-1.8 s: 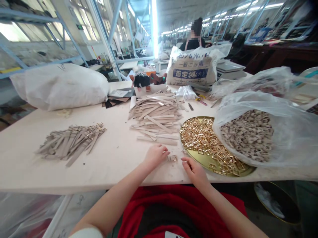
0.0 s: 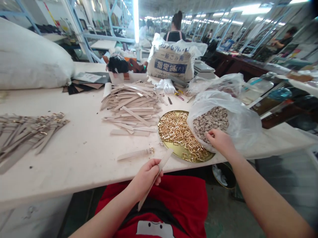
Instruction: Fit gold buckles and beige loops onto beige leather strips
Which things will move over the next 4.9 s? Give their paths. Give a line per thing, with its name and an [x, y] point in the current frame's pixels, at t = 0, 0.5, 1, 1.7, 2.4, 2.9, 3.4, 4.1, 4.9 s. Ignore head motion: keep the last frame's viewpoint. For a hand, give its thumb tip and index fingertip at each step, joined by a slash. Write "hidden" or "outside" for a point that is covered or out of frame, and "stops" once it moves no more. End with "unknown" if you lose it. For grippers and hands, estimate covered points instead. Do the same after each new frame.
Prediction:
beige leather strip: [155, 178] [159, 166] [162, 168] [163, 171] [151, 171] [152, 176] [152, 163] [156, 164] [159, 172]
small beige loop: [207, 135] [177, 158] [174, 160] [168, 169] hidden hidden hidden hidden hidden
gold buckle: hidden hidden hidden hidden hidden hidden [168, 153] [165, 166] [161, 167]
left hand: [161, 168]/[163, 166] [164, 165]/[164, 169] [161, 170]/[159, 175] [163, 173]/[162, 180] [159, 160]/[160, 164] [160, 162]/[160, 167] [160, 158]/[159, 160] [162, 164]/[162, 165] [163, 171]/[162, 175]
right hand: [206, 135]/[207, 137] [178, 157]/[178, 158] [174, 160]/[171, 157] [167, 169]/[164, 167] [177, 145]/[177, 146] [178, 142]/[177, 144] [171, 152]/[171, 154] [168, 163]/[167, 164] [165, 168]/[164, 169]

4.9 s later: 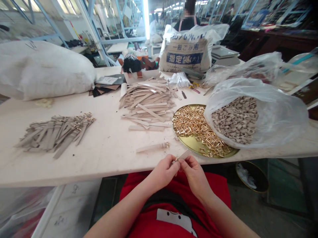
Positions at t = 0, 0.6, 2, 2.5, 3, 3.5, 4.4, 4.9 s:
beige leather strip: [175, 163] [175, 163] [169, 168] [178, 156] [174, 159] [174, 162] [175, 173] [176, 178]
gold buckle: [177, 159] [177, 161] hidden hidden [178, 160] [182, 167] [189, 172] [190, 177]
small beige loop: hidden hidden [223, 126] [185, 152] [185, 156] [180, 161] [179, 173] [179, 179]
left hand: [179, 162]/[178, 166] [178, 164]/[175, 168] [181, 155]/[178, 163] [181, 156]/[177, 164] [176, 160]/[177, 156] [178, 163]/[174, 162] [181, 174]/[177, 172] [180, 180]/[183, 176]
right hand: [181, 159]/[180, 161] [180, 163]/[183, 167] [222, 128]/[222, 129] [188, 150]/[187, 151] [183, 157]/[182, 160] [182, 162]/[179, 165] [182, 172]/[181, 175] [182, 176]/[181, 179]

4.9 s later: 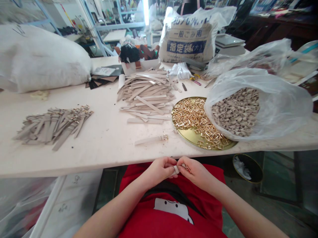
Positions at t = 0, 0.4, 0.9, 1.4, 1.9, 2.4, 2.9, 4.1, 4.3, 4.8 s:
beige leather strip: [173, 169] [174, 166] [171, 166] [173, 169] [171, 164] [148, 144] stops
beige leather strip: hidden hidden hidden hidden hidden hidden hidden [174, 159] [177, 160] [170, 171]
gold buckle: [187, 168] [189, 164] [186, 165] [189, 167] [185, 167] [165, 139] stops
small beige loop: [176, 169] [178, 164] [176, 164] [178, 168] [174, 162] [159, 141] stops
left hand: [177, 170]/[180, 167] [178, 165]/[175, 173] [177, 168]/[174, 174] [179, 167]/[174, 177] [177, 166]/[176, 173] [147, 126]/[147, 125] [138, 116]/[141, 118] [166, 159]/[175, 163] [171, 158]/[189, 168] [184, 151]/[188, 152]
right hand: [179, 167]/[178, 170] [182, 161]/[179, 161] [180, 162]/[176, 160] [180, 164]/[175, 162] [177, 160]/[172, 157] [171, 142]/[169, 137] [170, 142]/[169, 134] [197, 144]/[193, 146] [197, 141]/[194, 145] [223, 122]/[221, 122]

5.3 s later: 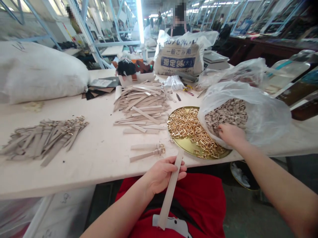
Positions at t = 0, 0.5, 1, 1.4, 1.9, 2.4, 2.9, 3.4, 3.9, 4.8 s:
beige leather strip: [171, 188] [169, 185] [166, 173] [164, 176] [173, 168] [161, 172] [165, 172] [163, 168] [162, 175] [161, 177]
small beige loop: hidden [193, 147] [185, 148] [180, 151] [182, 161] hidden hidden hidden hidden hidden
gold buckle: hidden hidden hidden hidden hidden hidden hidden [187, 144] [174, 161] [177, 166]
left hand: [180, 171]/[184, 163] [181, 164]/[184, 157] [177, 155]/[175, 160] [175, 156]/[175, 160] [176, 169]/[179, 166] [172, 160]/[171, 162] [175, 156]/[174, 160] [174, 154]/[171, 156] [174, 162]/[173, 158] [174, 164]/[174, 159]
right hand: [221, 131]/[218, 130] [193, 147]/[193, 147] [187, 146]/[185, 146] [183, 149]/[183, 150] [180, 161]/[178, 159] [196, 140]/[195, 142] [197, 138]/[195, 139] [188, 144]/[189, 147] [178, 166]/[175, 168] [174, 171]/[173, 165]

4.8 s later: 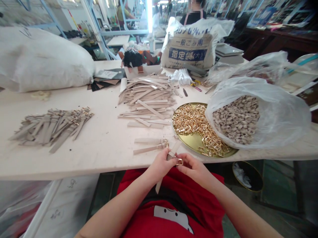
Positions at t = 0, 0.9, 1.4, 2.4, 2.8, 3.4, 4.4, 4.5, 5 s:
beige leather strip: [164, 171] [169, 162] [170, 163] [171, 166] [171, 169] [169, 172] [170, 173] [170, 173] [172, 169]
gold buckle: [180, 161] [180, 162] [186, 154] [181, 157] [180, 162] [178, 160] [179, 162] stops
right hand: [177, 166]/[176, 160] [178, 169]/[176, 160] [187, 156]/[187, 153] [183, 157]/[183, 159] [185, 157]/[183, 163] [182, 159]/[180, 161] [182, 157]/[181, 163] [182, 157]/[181, 162] [181, 158]/[180, 160]

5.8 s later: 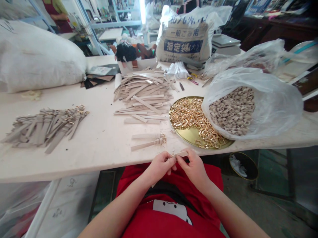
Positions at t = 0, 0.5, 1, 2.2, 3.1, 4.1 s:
beige leather strip: [169, 162] [171, 158] [165, 160] [162, 147] [164, 155] [168, 157]
gold buckle: [174, 155] [175, 154] [172, 148] hidden [169, 157] [175, 163]
small beige loop: hidden hidden hidden [175, 138] [174, 152] [173, 155]
left hand: [176, 158]/[172, 162] [178, 157]/[173, 162] [175, 150]/[176, 152] [166, 145]/[167, 147] [167, 157]/[167, 150] [172, 158]/[169, 159]
right hand: [177, 156]/[179, 159] [178, 154]/[179, 157] [197, 141]/[198, 143] [176, 137]/[176, 139] [174, 153]/[173, 152] [175, 156]/[173, 156]

